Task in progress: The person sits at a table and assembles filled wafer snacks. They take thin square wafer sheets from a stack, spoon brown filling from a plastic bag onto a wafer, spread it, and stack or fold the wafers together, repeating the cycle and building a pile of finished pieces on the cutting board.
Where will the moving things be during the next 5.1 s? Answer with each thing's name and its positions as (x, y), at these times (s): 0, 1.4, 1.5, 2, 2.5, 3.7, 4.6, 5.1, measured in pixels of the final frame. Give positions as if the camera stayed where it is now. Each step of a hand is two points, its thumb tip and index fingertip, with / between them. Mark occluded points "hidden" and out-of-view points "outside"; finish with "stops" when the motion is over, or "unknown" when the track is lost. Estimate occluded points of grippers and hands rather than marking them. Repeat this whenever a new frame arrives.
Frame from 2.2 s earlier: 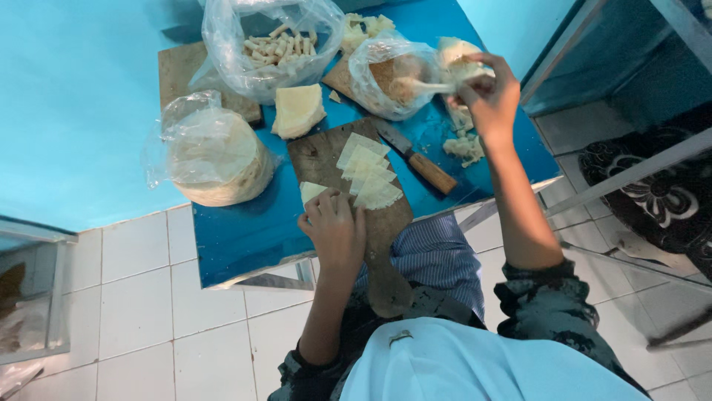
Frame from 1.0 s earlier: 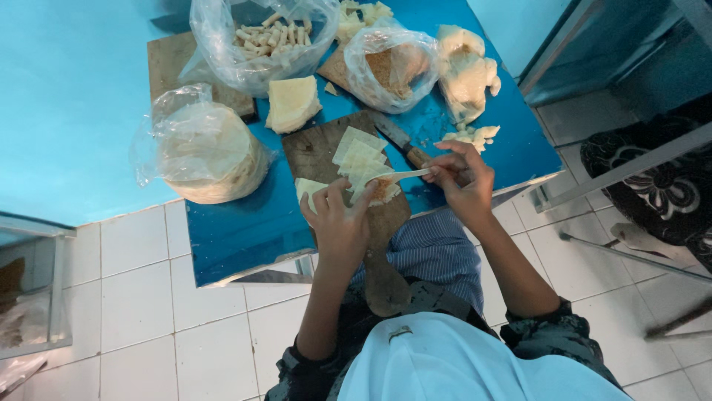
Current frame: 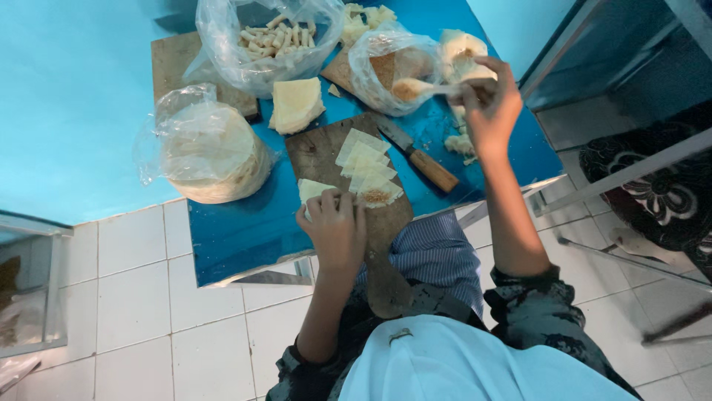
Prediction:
white plastic spoon: (429, 88) (390, 87) stops
thin pale wafer sheet: (379, 196) (380, 193) (380, 193) (377, 191) (378, 194) (375, 191) (371, 181) (366, 173)
left hand: (360, 205)/(351, 196) (370, 200)/(368, 189) (370, 195)/(370, 185) (373, 202)/(371, 187) (373, 204)/(370, 197) (368, 190)/(370, 190) (363, 188)/(367, 180) (364, 183)/(361, 172)
right hand: (466, 86)/(478, 59) (394, 191)/(397, 164) (394, 191)/(398, 162) (386, 198)/(392, 175) (387, 211)/(389, 180) (382, 189)/(375, 148) (384, 183)/(359, 154) (377, 182)/(360, 154)

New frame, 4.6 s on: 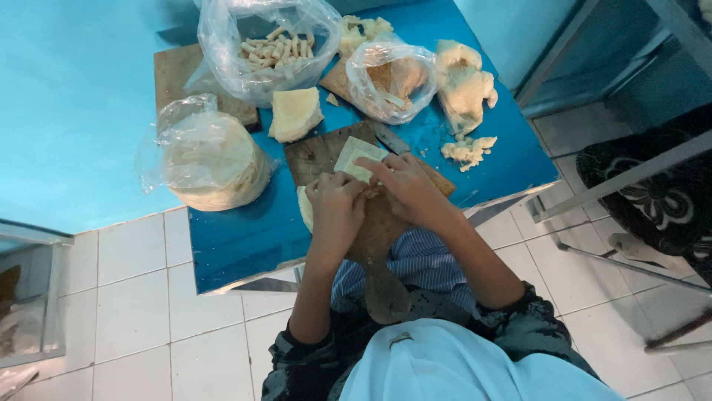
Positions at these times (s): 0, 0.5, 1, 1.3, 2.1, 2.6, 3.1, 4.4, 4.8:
white plastic spoon: (386, 96) (386, 96) (386, 96) (386, 96) (389, 95) (391, 95) (397, 87) (388, 168) (388, 169)
thin pale wafer sheet: (369, 188) (364, 180) (363, 177) (370, 166) (305, 50) hidden hidden hidden hidden
left hand: (362, 195)/(366, 187) (362, 190)/(360, 180) (359, 182)/(357, 165) (362, 183)/(348, 157) (364, 177)/(342, 155) (368, 179)/(346, 157) (359, 179)/(346, 165) (352, 194)/(345, 188) (352, 193)/(346, 189)
right hand: (383, 190)/(357, 161) (376, 189)/(358, 161) (378, 188)/(362, 160) (373, 170)/(381, 141) (375, 85)/(373, 11) (396, 102)/(396, 68) (410, 81)/(405, 56) (416, 167)/(418, 142) (416, 169)/(418, 145)

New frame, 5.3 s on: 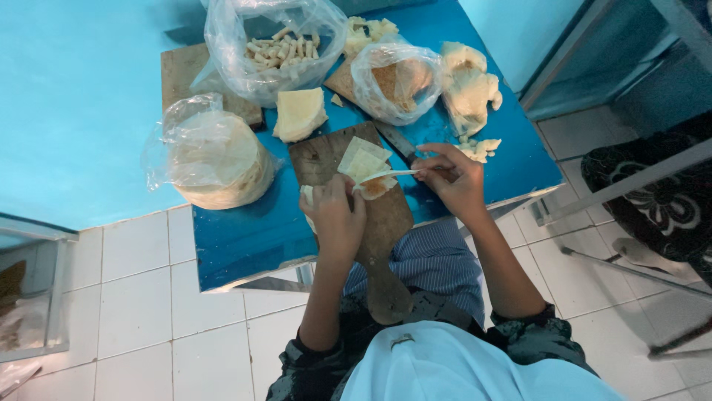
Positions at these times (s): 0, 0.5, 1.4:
white plastic spoon: (388, 173) (391, 171) (430, 93)
right hand: (420, 172)/(422, 148) (422, 169)/(424, 146) (453, 97)/(463, 65)

